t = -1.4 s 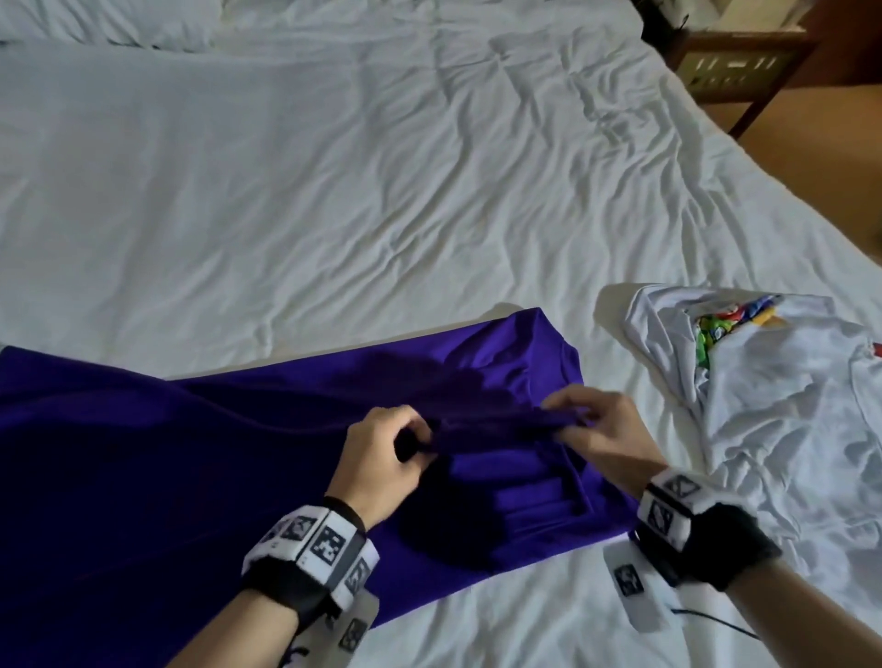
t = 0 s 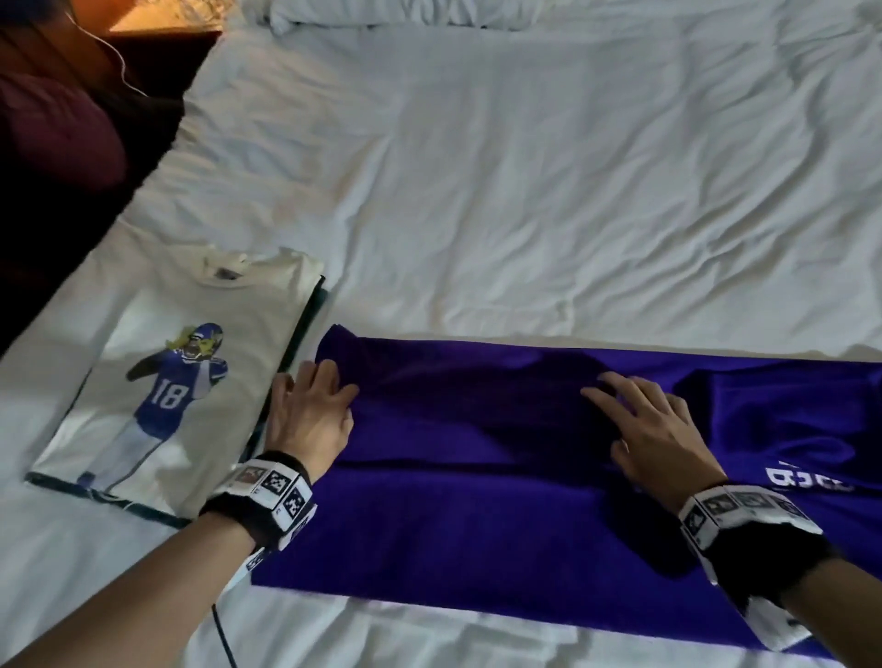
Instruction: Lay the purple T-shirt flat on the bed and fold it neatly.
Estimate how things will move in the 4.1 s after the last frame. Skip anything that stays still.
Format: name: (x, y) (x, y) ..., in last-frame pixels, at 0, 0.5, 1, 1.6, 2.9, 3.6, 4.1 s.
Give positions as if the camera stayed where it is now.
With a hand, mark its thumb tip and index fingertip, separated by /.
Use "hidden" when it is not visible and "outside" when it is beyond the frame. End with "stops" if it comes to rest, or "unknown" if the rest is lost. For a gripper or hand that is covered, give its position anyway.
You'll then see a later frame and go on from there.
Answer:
purple T-shirt: (565, 482) (559, 484) (556, 490) (556, 484) (549, 487) (636, 491) (600, 497)
left hand: (335, 423)/(342, 402) (300, 405)/(312, 371) (302, 439)/(311, 405) (315, 445)/(319, 429) (623, 466)/(606, 431) (418, 438)/(414, 389) (357, 383)/(368, 370)
right hand: (625, 460)/(586, 395) (655, 459)/(587, 386) (621, 474)/(588, 409) (613, 468)/(591, 437) (876, 507)/(823, 435) (447, 589)/(493, 524) (334, 545)/(323, 527)

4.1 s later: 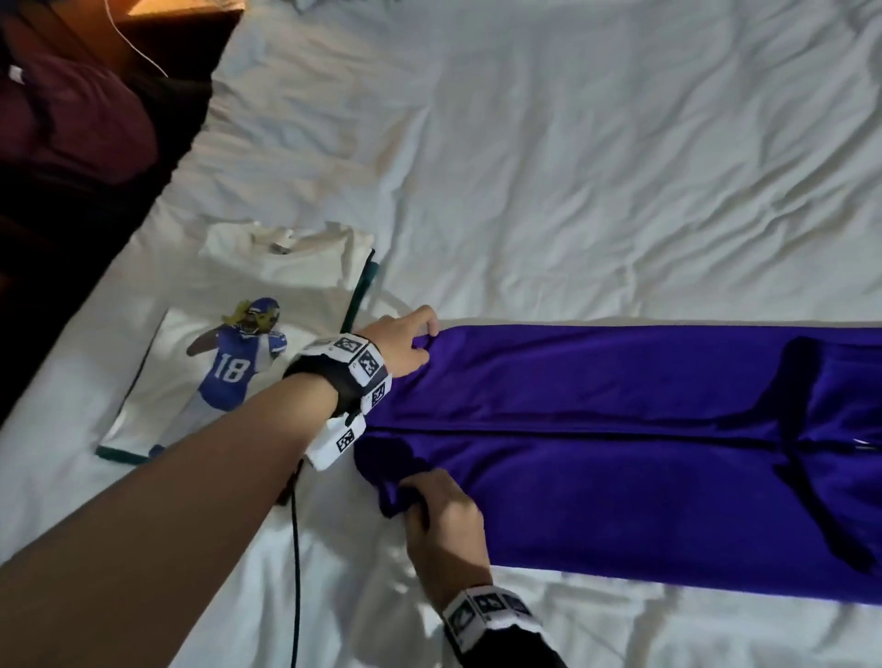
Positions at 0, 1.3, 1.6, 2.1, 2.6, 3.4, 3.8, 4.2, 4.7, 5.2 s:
purple T-shirt: (689, 455) (865, 470) (861, 480) outside (710, 551) (711, 569) (684, 561) (727, 400) (774, 247) (680, 399)
left hand: (420, 353)/(429, 339) outside outside (725, 346)/(712, 344) (548, 614)/(551, 639) (676, 508)/(668, 444) (586, 400)/(571, 397) (645, 269)/(631, 255) (614, 328)/(629, 292) (533, 484)/(537, 487)
right hand: (414, 508)/(401, 492) outside outside (778, 548)/(786, 580) outside (744, 541)/(766, 476) (838, 456)/(849, 462) outside outside outside/(845, 532)

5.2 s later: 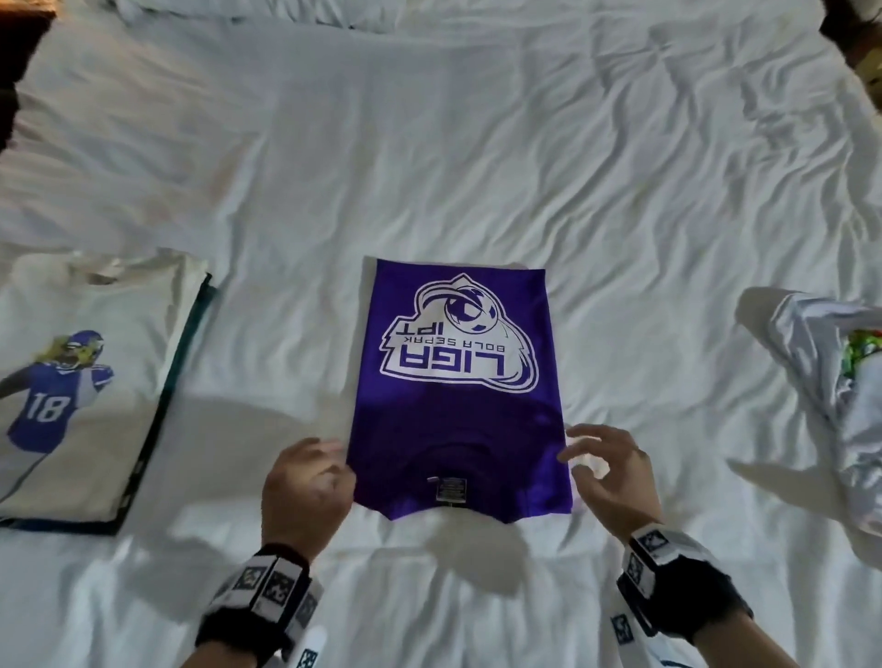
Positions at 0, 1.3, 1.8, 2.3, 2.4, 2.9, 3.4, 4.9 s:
purple T-shirt: (459, 383) (458, 370) (478, 391) (428, 385) (420, 392) (426, 399) (508, 365) (475, 533)
left hand: (341, 469)/(351, 471) (363, 423)/(357, 415) (374, 369)/(371, 390) (293, 356)/(288, 364) (271, 367)/(235, 352) (492, 368)/(498, 364) (458, 295)/(445, 297) (357, 551)/(346, 587)
right hand: (583, 468)/(559, 462) (534, 426)/(550, 428) (581, 438)/(604, 472) (421, 489)/(438, 511) (425, 496)/(441, 516) (443, 525)/(456, 519) (573, 405)/(574, 430) (581, 570)/(583, 575)

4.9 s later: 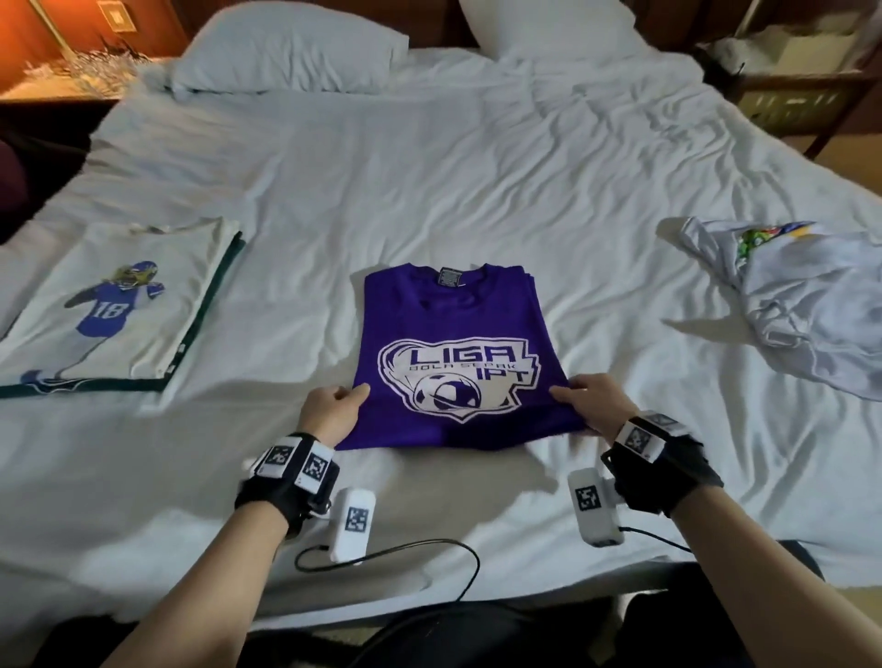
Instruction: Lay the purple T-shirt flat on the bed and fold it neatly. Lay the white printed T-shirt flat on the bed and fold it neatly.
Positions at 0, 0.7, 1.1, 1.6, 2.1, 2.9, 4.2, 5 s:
purple T-shirt: (458, 358) (460, 369) (388, 312) (80, 235) (122, 276) (105, 291) hidden hidden
white printed T-shirt: (806, 296) (806, 296) (806, 296) hidden hidden hidden (853, 302) outside
left hand: (363, 384)/(354, 418) (394, 370)/(396, 344) (302, 300)/(307, 267) outside (16, 288)/(3, 297) outside (756, 283)/(775, 282) outside
right hand: (548, 391)/(551, 399) (527, 371)/(535, 338) (462, 295)/(450, 262) (166, 211)/(171, 184) (174, 290)/(218, 275) (156, 341)/(164, 342) (817, 359)/(817, 349) outside

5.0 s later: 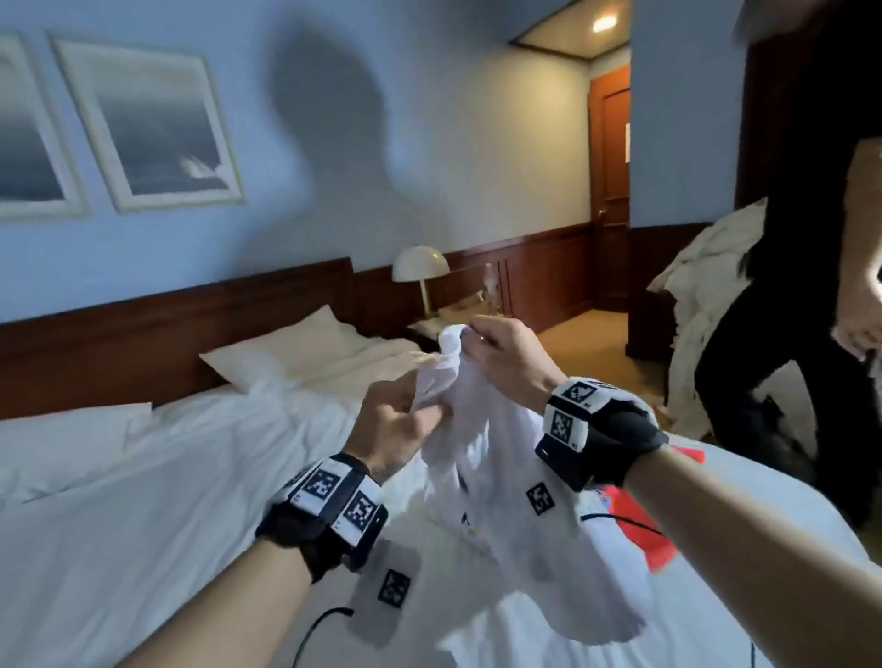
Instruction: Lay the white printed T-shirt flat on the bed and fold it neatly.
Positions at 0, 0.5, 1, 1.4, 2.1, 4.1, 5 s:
white printed T-shirt: (517, 503) (107, 509) outside outside outside outside outside
left hand: (445, 409)/(447, 412) outside unknown
right hand: (463, 338)/(479, 360) (200, 126)/(200, 143) outside outside outside/(2, 3) (247, 507)/(234, 496) (425, 562)/(424, 546)

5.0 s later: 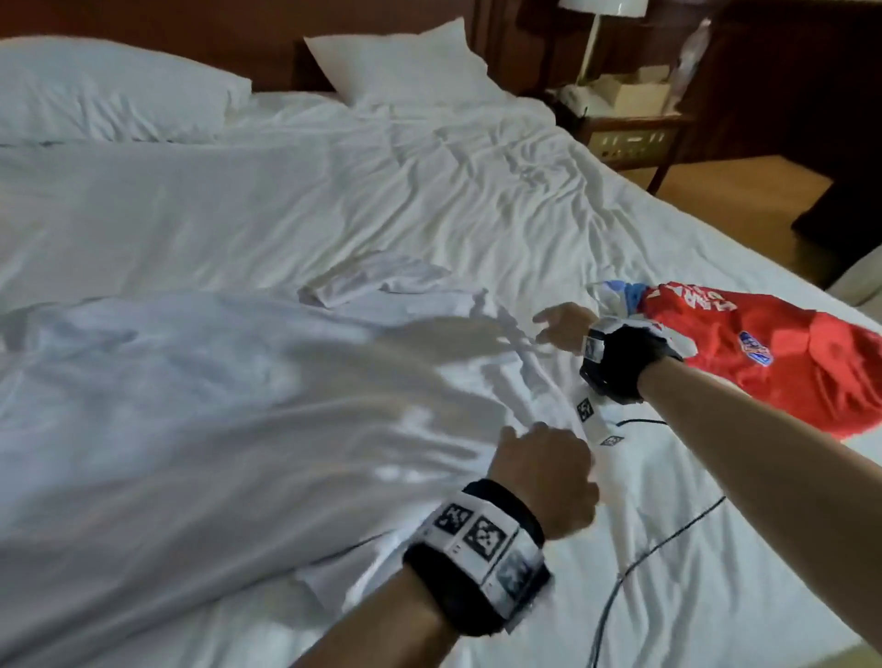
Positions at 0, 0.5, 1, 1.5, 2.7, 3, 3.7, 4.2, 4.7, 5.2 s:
white printed T-shirt: (255, 427) (228, 466) (241, 500) (240, 519) (219, 527) (206, 536) (212, 563) (198, 572) (233, 500) (254, 415)
left hand: (584, 481)/(566, 468) (445, 586)/(450, 569) outside/(501, 667) (340, 609)/(338, 605) outside (148, 649)/outside outside outside (411, 519)/(371, 479) (414, 409)/(393, 384)
right hand: (536, 335)/(535, 320) (540, 499)/(557, 508) (547, 562)/(569, 584) (502, 583)/(527, 522) outside (429, 560)/(442, 501) (626, 605)/(622, 609) (625, 626)/(633, 634) (427, 530)/(446, 472) (444, 411)/(455, 371)

